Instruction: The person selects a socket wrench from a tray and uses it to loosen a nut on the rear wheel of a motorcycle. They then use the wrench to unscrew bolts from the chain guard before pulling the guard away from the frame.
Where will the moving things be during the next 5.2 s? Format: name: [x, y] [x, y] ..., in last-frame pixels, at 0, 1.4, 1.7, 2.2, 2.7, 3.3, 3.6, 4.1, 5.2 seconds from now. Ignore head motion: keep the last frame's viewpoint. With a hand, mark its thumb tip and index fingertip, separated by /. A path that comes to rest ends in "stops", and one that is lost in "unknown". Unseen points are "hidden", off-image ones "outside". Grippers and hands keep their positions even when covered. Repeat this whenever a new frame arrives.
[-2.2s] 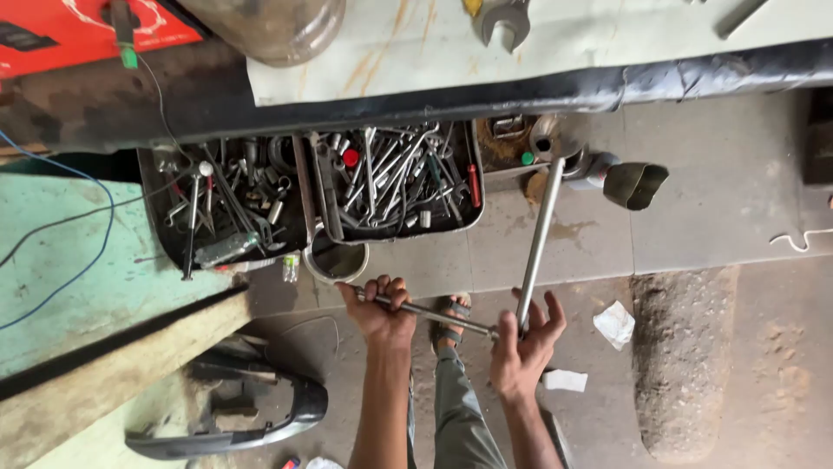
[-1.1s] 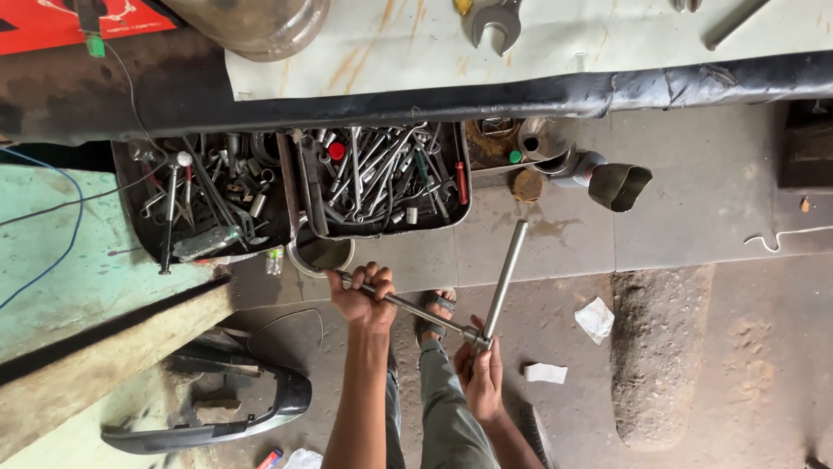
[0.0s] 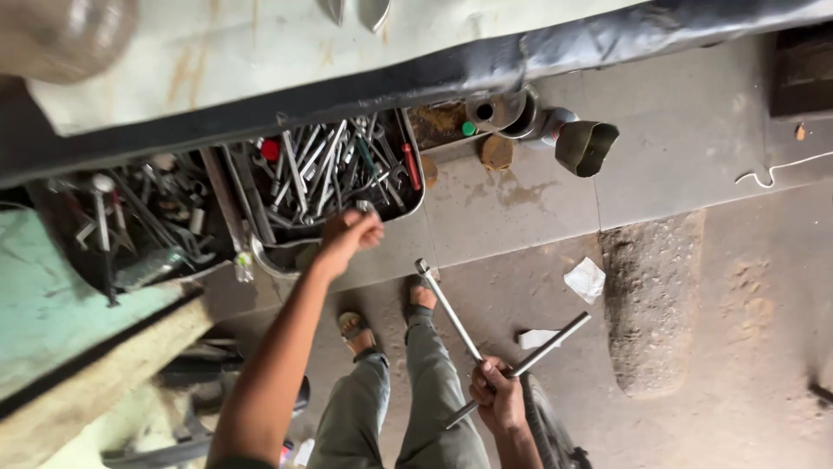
steel T-handle socket wrench: [469, 344] outside outside outside outside outside outside outside outside
small chrome socket: [364, 208] outside outside outside outside outside outside outside outside
left hand: [375, 217]/[377, 228] outside outside outside outside outside outside outside outside
right hand: [489, 362]/[485, 364] outside outside outside outside outside outside outside outside

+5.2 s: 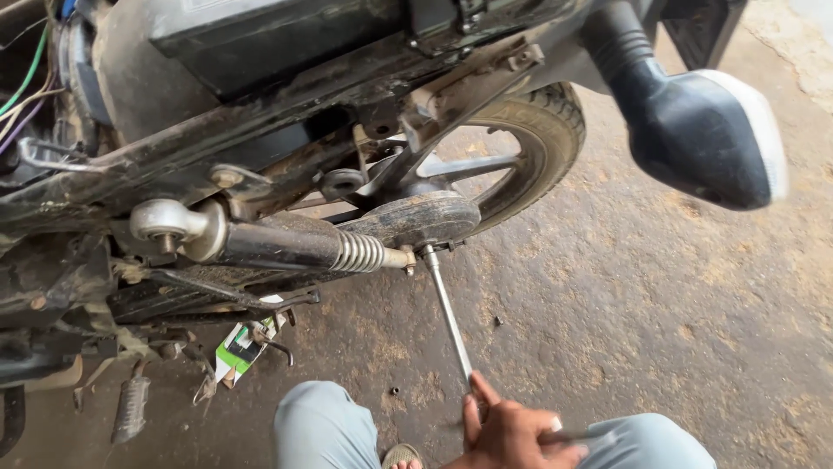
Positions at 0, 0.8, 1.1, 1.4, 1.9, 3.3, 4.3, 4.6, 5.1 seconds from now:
steel T-handle socket wrench: [459, 349] [473, 374] [466, 368] [477, 360] [505, 380] [483, 373] [468, 370] [462, 371] [459, 360]
small chrome socket: [428, 254] [435, 270] [432, 273] [445, 281] [463, 291] [444, 289] [439, 273] stops
left hand: [576, 459]/[544, 457] [441, 290]/[449, 289] [439, 286]/[446, 293] [424, 287]/[428, 289] [466, 304]/[460, 288] [437, 284]/[442, 287] [443, 280]/[442, 285] [446, 278]/[442, 286] [583, 446]/[558, 408]
right hand: [487, 401]/[491, 378] [482, 414]/[491, 392] [479, 410]/[477, 392] [482, 393]/[483, 377] [510, 411]/[511, 398] [498, 406]/[494, 391] [479, 403]/[472, 386] [469, 402]/[464, 385] [462, 400]/[463, 381]

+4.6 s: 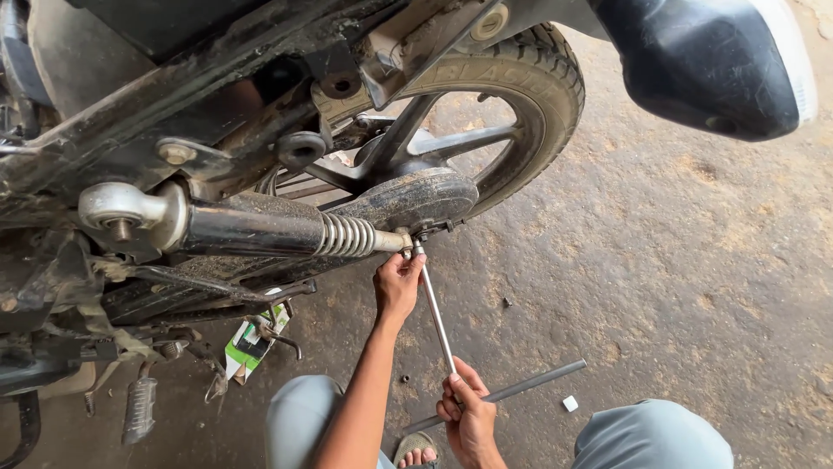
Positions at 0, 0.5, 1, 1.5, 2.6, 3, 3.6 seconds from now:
steel T-handle socket wrench: [445, 347] [441, 336] [440, 332] [451, 321] [508, 371] [503, 361] [479, 344]
left hand: [422, 255]/[420, 264] [562, 411]/[539, 376] [553, 408]/[531, 396] [538, 401]/[499, 411] [528, 365]/[515, 341] [519, 369]/[501, 343] [440, 252]/[443, 250]

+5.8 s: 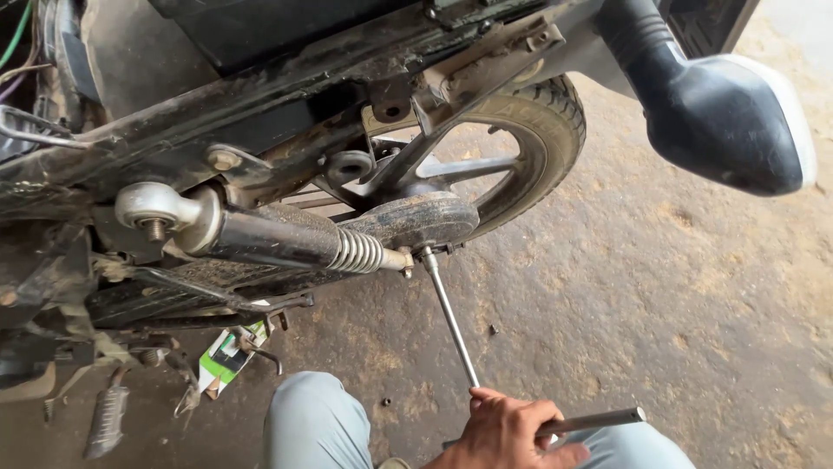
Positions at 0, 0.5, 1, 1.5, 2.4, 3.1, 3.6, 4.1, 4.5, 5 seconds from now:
steel T-handle socket wrench: [461, 348] [454, 354] [476, 367] [467, 389] [486, 379] stops
small chrome socket: [427, 255] [419, 250] [437, 262] [453, 278] [477, 231] [476, 244] stops
left hand: [572, 440]/[547, 436] [415, 259]/[429, 258] [433, 267]/[447, 266] [445, 281]/[455, 273] [373, 245]/[332, 248] [388, 255]/[340, 225] stops

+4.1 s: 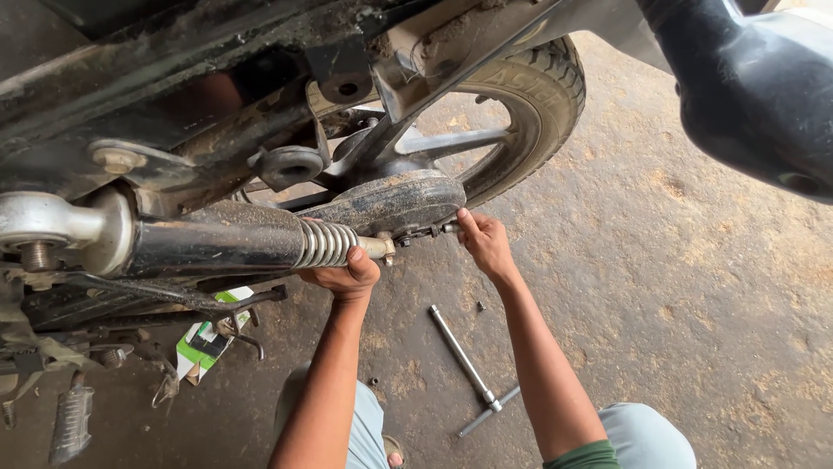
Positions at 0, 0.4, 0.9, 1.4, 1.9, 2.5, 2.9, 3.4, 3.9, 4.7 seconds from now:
steel T-handle socket wrench: [471, 371] [471, 371] [471, 371] [471, 371] [471, 371] [469, 378] [463, 358] [447, 354] [425, 404] hidden
small chrome socket: [454, 228] [453, 231] [453, 227] [453, 226] [482, 216] hidden hidden hidden hidden hidden
left hand: [358, 248]/[306, 215] [354, 249]/[300, 216] [352, 248]/[300, 215] [352, 250]/[286, 223] [352, 249]/[282, 225] [349, 252]/[295, 230] [385, 328]/[343, 289] [410, 350]/[392, 322] [383, 376]/[344, 336] unknown
right hand: [463, 213]/[466, 234] [458, 221]/[459, 239] [454, 225]/[449, 228] [453, 224]/[451, 229] [492, 212]/[478, 226] [492, 370]/[506, 390] [490, 379]/[499, 389] [466, 348]/[463, 363] [445, 407]/[444, 430] unknown

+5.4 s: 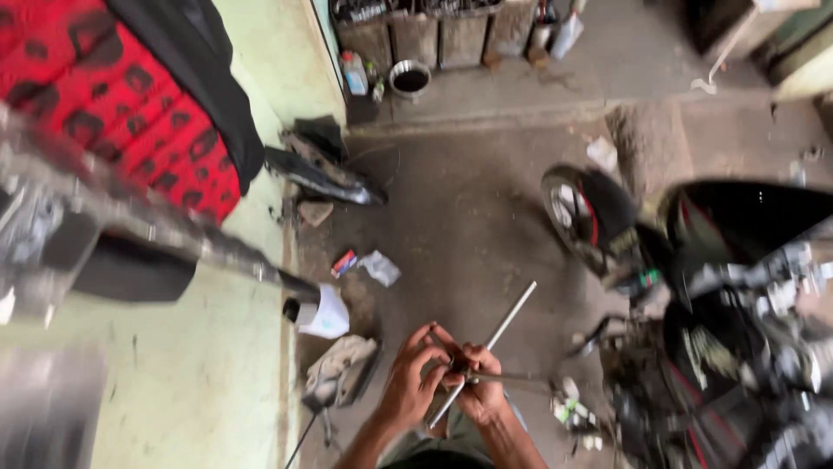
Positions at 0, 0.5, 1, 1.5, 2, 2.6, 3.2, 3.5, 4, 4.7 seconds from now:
steel T-handle socket wrench: [495, 377] [487, 131] outside outside outside outside outside outside outside outside
small chrome socket: hidden [427, 123] outside outside outside outside hidden hidden hidden hidden
left hand: [444, 366]/[443, 357] [421, 113]/[425, 115] outside outside outside outside outside outside outside outside
right hand: [468, 345]/[474, 363] [465, 155]/[464, 159] [475, 32]/[471, 40] outside outside outside outside outside outside outside

